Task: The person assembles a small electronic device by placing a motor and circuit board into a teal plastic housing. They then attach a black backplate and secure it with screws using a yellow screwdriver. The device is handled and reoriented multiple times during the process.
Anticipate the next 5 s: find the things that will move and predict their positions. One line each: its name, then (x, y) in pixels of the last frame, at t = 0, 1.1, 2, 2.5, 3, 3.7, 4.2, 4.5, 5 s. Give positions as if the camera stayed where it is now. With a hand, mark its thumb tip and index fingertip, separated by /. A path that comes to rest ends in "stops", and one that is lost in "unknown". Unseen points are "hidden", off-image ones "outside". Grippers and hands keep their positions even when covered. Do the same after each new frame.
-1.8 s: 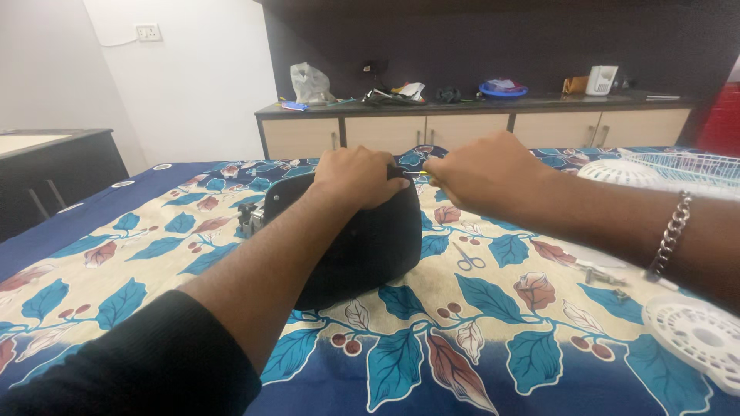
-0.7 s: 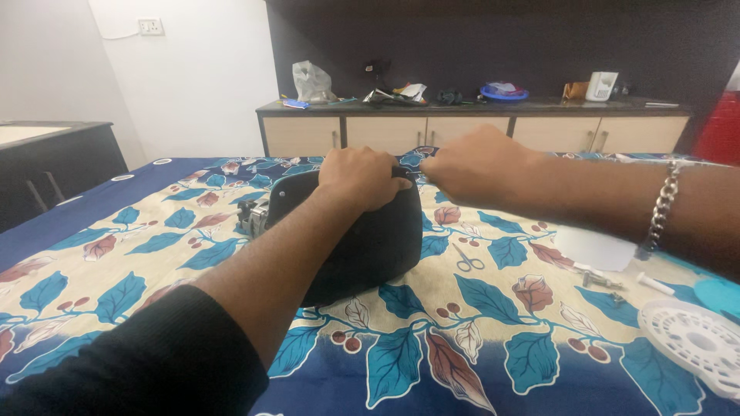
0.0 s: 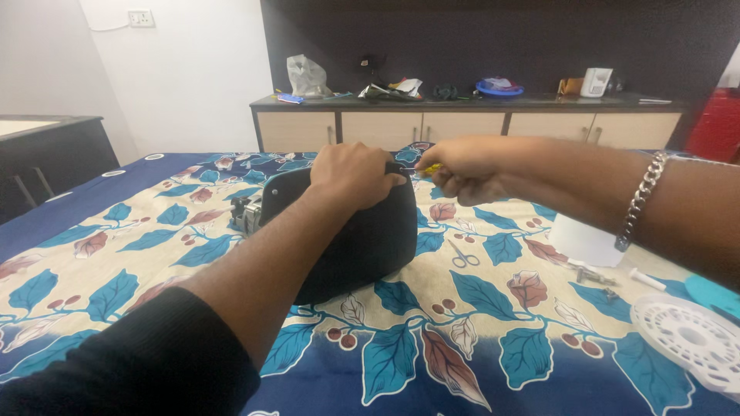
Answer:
device with black backplate: (346, 232) (345, 233) (345, 230) (345, 226) (342, 224) (339, 173) (312, 179) (333, 180) (351, 182)
yellow screwdriver: (430, 170) (417, 172) (473, 203) (517, 260) (499, 263) (478, 247) (427, 197) (407, 210) (352, 238)
small silver screw: hidden hidden hidden hidden hidden hidden (399, 198) (376, 217) (323, 250)
left hand: (401, 182)/(382, 173) (400, 183)/(382, 173) (406, 185)/(392, 166) (354, 109)/(343, 94) (299, 263)/(288, 257) (298, 213)/(310, 217) (254, 220)/(272, 221) (277, 218)/(288, 217) (300, 228)/(307, 221)
right hand: (421, 164)/(433, 177) (418, 172)/(432, 187) (455, 203)/(459, 217) (518, 290)/(521, 290) (496, 283)/(503, 286) (455, 262)/(453, 262) (404, 202)/(400, 201) (383, 220)/(379, 219) (327, 251)/(326, 253)

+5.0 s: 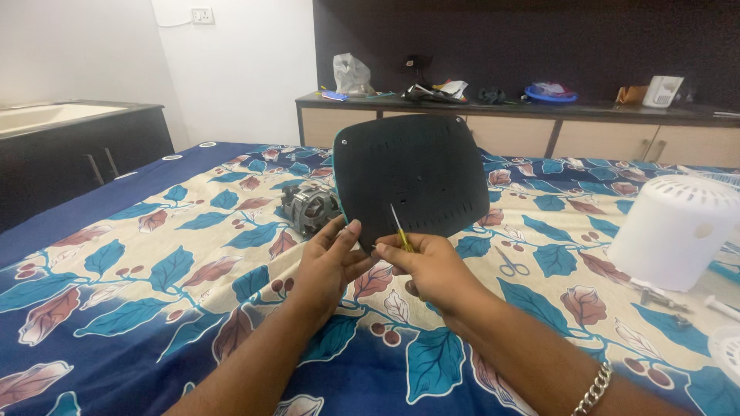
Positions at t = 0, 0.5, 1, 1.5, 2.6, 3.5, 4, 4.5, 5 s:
device with black backplate: (409, 181) (404, 180) (400, 176) (401, 175) (395, 176) stops
yellow screwdriver: (404, 238) (395, 230) (393, 230) (395, 232) (370, 237) (369, 241) (369, 245) (365, 242) (404, 221)
small silver screw: (373, 247) hidden hidden hidden hidden hidden hidden hidden (356, 239)
left hand: (353, 224)/(357, 218) (349, 223)/(357, 217) (346, 221)/(353, 215) (346, 220)/(355, 214) (340, 221)/(348, 215) (341, 218)/(350, 213) (337, 219)/(346, 213) stops
right hand: (379, 248)/(375, 251) (374, 242)/(368, 247) (369, 243)/(368, 249) (375, 241)/(376, 248) (365, 246)/(364, 235) (359, 250)/(374, 239) (364, 253)/(368, 236) (357, 247)/(375, 242) (404, 238)/(394, 196)

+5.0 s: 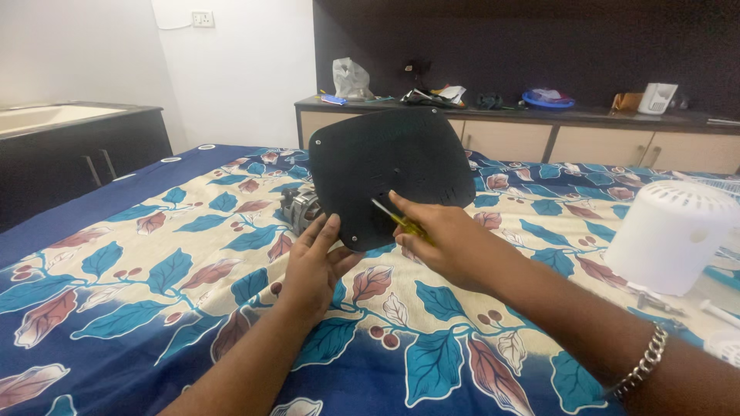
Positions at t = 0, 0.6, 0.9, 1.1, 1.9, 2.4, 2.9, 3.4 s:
yellow screwdriver: (402, 222) (398, 244) (387, 246) (386, 246) (370, 242) (376, 229) (382, 215) (378, 230)
right hand: (402, 239)/(392, 197) (384, 247)/(384, 242) (385, 248)/(383, 242) (387, 244)/(387, 242) (376, 238)/(375, 244) (376, 233)/(371, 217) (362, 222)/(368, 201) (379, 243)/(369, 180)

